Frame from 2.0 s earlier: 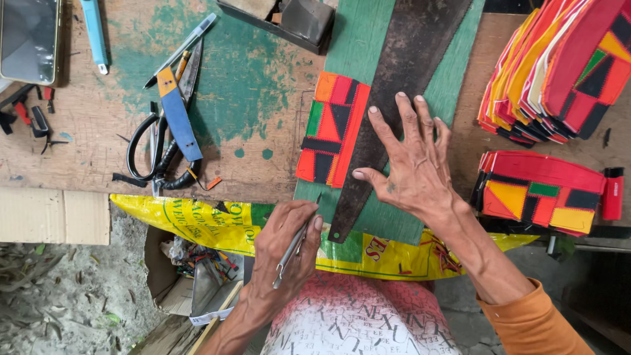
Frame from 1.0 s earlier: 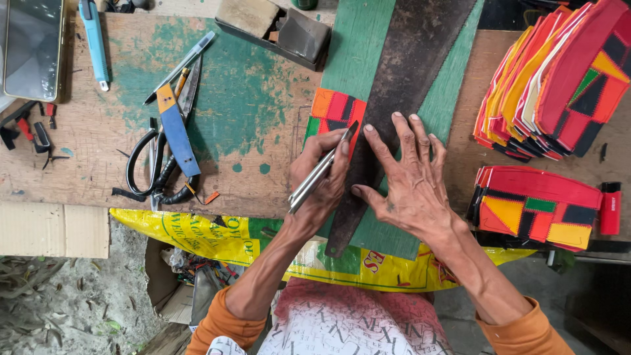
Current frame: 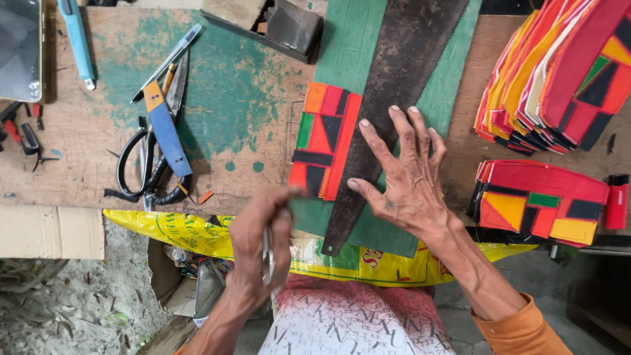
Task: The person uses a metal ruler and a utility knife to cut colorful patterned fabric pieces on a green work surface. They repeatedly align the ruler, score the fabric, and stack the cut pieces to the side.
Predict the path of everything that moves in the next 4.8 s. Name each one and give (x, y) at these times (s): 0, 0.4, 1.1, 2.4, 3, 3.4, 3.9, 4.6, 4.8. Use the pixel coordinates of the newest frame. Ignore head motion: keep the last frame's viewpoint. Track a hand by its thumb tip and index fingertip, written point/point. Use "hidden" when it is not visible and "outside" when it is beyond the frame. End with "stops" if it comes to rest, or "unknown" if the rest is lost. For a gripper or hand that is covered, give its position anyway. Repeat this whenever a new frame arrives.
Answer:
silver metal utility knife: (268, 247) (305, 244) (304, 245) (287, 260) (284, 261) (324, 166) (326, 165) (335, 169) (336, 173)
left hand: (287, 203)/(298, 189) (331, 241)/(335, 251) (331, 242)/(333, 249) (307, 234)/(303, 222) (313, 224)/(312, 207) (342, 141)/(340, 130) (346, 143)/(344, 130) (356, 142)/(348, 139) (357, 146)/(349, 142)

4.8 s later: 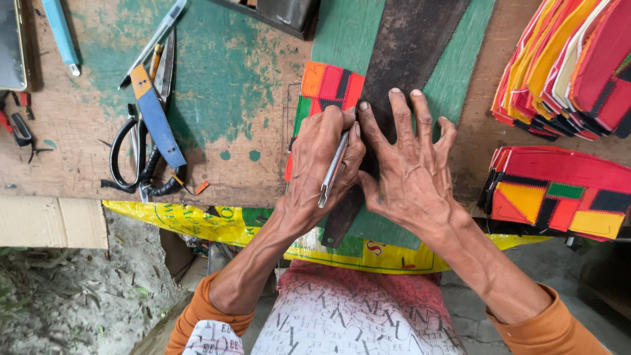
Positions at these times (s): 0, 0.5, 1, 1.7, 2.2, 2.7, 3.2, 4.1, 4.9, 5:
silver metal utility knife: (335, 163) (323, 231) (321, 240) (322, 158) (327, 161) (339, 158) (339, 164) (324, 243) (309, 236) (302, 217)
left hand: (359, 133)/(349, 128) (339, 198)/(335, 185) (335, 209)/(330, 196) (344, 128)/(342, 116) (347, 132)/(342, 119) (359, 127)/(349, 127) (359, 137)/(348, 135) (338, 208)/(333, 200) (330, 208)/(330, 197) (325, 185)/(324, 163)

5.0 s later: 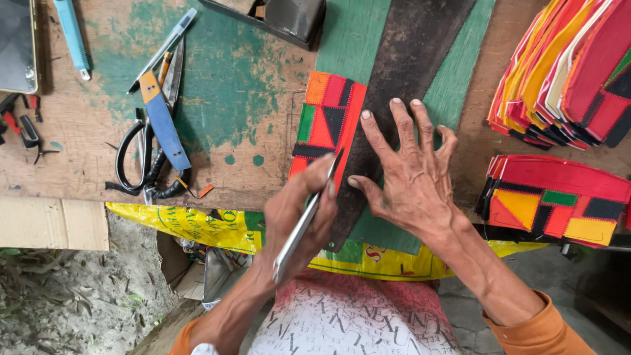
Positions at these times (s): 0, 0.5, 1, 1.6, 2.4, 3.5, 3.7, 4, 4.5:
silver metal utility knife: (306, 219) (330, 165) (344, 166) (268, 240) (218, 241) (295, 206) (299, 207) (302, 210) (307, 211)
dark rusty saw blade used as ruler: (405, 83) (406, 82) (408, 82) (395, 80) (434, 93) stops
red patchwork fabric piece: (331, 130) (331, 130) (331, 130) (331, 130) (367, 130) (342, 183) stops
left hand: (328, 188)/(328, 167) (350, 137)/(345, 131) (364, 136)/(354, 134) (298, 210)/(292, 204) (227, 218)/(240, 202) (309, 182)/(308, 166) (313, 184)/(310, 167) (320, 186)/(315, 168) (322, 186)/(319, 170)
right hand: (357, 183)/(366, 116) (360, 183)/(367, 115) (367, 183)/(368, 114) (370, 134)/(362, 92) (400, 166)/(396, 162) (369, 144)/(356, 134) stops

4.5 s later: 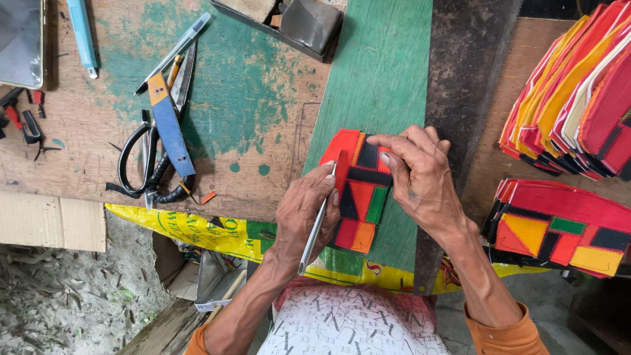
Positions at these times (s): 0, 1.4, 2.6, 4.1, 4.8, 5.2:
left hand: (333, 194)/(333, 178) (338, 199)/(337, 176) (338, 192)/(334, 181) (333, 201)/(331, 191) (338, 188)/(334, 182) (339, 194)/(339, 178)

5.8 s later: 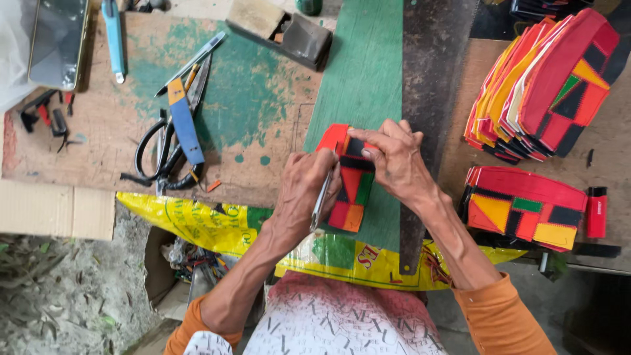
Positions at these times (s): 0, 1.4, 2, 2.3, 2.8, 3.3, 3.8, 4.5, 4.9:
silver metal utility knife: (323, 192) (335, 152) (335, 152) (335, 152) (335, 152) (338, 138) (339, 152) (330, 154) (313, 162)
red patchwork fabric piece: (346, 178) (397, 161) (394, 158) (394, 161) (398, 161) (396, 165) (399, 175) (397, 177) (491, 207)
smartphone in clear case: (59, 41) (59, 41) (49, 6) (29, 29) stops
left hand: (342, 167)/(335, 167) (153, 67)/(126, 38) (77, 29)/outside (111, 51)/(35, 16) (303, 182)/(292, 158) (322, 173)/(325, 149) (364, 183)/(353, 153) (360, 181)/(355, 161) (321, 166)/(329, 166)
right hand: (368, 152)/(354, 137) (400, 140)/(410, 117) (397, 136)/(407, 115) (395, 138)/(406, 117) (398, 139)/(410, 116) (404, 150)/(418, 123) (409, 159)/(425, 126) (401, 178)/(419, 136) (520, 222)/(545, 194)

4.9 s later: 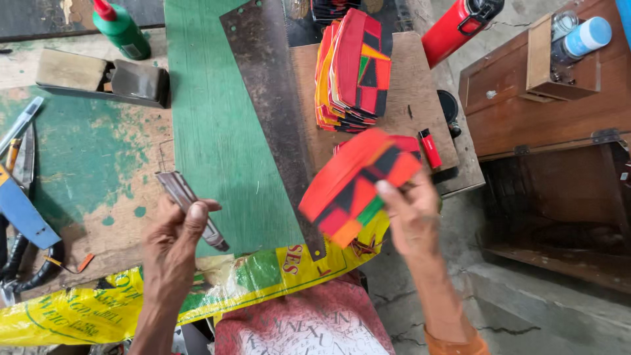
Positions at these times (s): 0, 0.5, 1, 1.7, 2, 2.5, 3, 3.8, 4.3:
silver metal utility knife: (193, 210) (184, 224) (214, 200) (86, 164) (104, 146) (132, 153) (117, 150) (143, 154) (105, 131)
red patchwork fabric piece: (359, 186) (386, 164) (348, 176) stops
left hand: (200, 209)/(212, 208) (203, 228)/(201, 216) (226, 231)/(226, 206) (112, 143)/(103, 128) (124, 131)/(125, 123) (133, 137)/(132, 127) (130, 139)/(132, 128) (122, 121)/(135, 129) (109, 126)/(120, 146)
right hand: (381, 187)/(386, 161) (428, 186)/(441, 167) (234, 256)/(240, 270) (198, 159)/(199, 144) (168, 121)/(161, 90) (164, 121)/(158, 93) (164, 119)/(160, 90) (168, 121)/(162, 93) (169, 122)/(165, 94)

